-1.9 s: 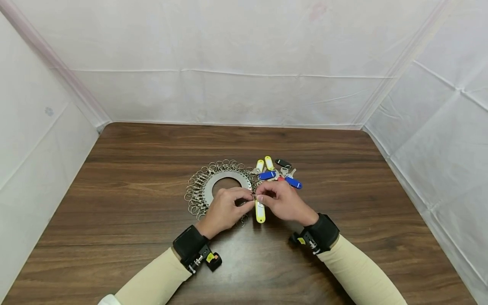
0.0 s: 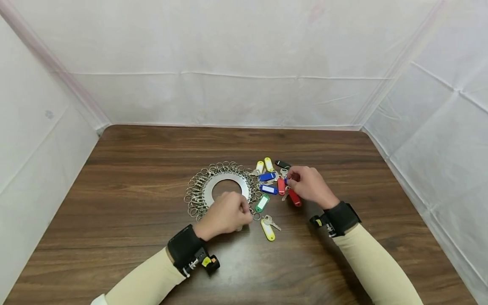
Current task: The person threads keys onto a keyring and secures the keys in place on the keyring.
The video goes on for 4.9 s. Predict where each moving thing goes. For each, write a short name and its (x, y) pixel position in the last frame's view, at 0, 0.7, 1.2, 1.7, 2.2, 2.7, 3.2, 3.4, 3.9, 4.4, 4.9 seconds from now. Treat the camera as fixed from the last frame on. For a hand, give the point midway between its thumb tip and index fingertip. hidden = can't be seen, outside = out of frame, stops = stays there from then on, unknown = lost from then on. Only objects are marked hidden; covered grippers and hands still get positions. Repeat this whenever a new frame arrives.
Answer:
key with red tag and white label: (281, 186) (281, 188) (273, 175) (259, 210) (259, 222) (247, 223) (247, 227) (246, 228) (245, 229) stops
left hand: (238, 219) (244, 210) (244, 207) (244, 209) (245, 210) (245, 212) stops
right hand: (282, 181) (279, 182) (275, 177) (260, 204) (257, 211) (245, 211) (242, 214) (242, 214) (243, 217) stops

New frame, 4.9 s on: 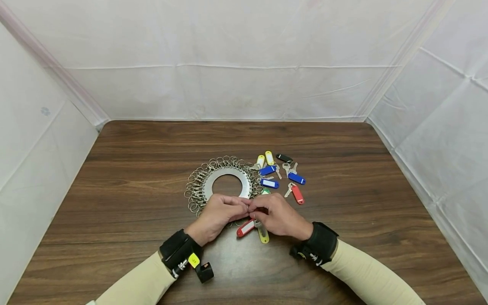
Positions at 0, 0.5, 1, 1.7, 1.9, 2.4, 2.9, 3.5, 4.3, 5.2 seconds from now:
key with red tag and white label: (247, 228) (251, 221) (251, 223) (252, 223) (252, 223) (250, 221) (253, 215) (256, 212) stops
right hand: (243, 216) (247, 200) (245, 201) (246, 199) (245, 200) (244, 207) (245, 204) (246, 200) stops

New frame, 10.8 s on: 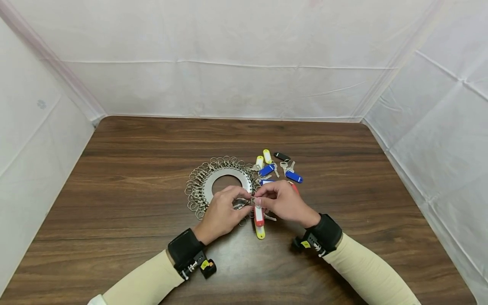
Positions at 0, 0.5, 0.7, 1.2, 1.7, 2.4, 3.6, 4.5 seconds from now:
key with red tag and white label: (258, 215) (259, 216) (262, 220) (264, 234) (258, 235) (263, 230) stops
key with red tag: (295, 187) (295, 187) (295, 187) (295, 187) (295, 187) (288, 191) (258, 218) (251, 219)
left hand: (246, 204) (248, 204) (241, 203) (235, 227) (230, 230) (237, 207) (241, 207) (238, 212)
right hand: (249, 202) (248, 204) (251, 207) (257, 221) (262, 218) (279, 186) (242, 209) (242, 206)

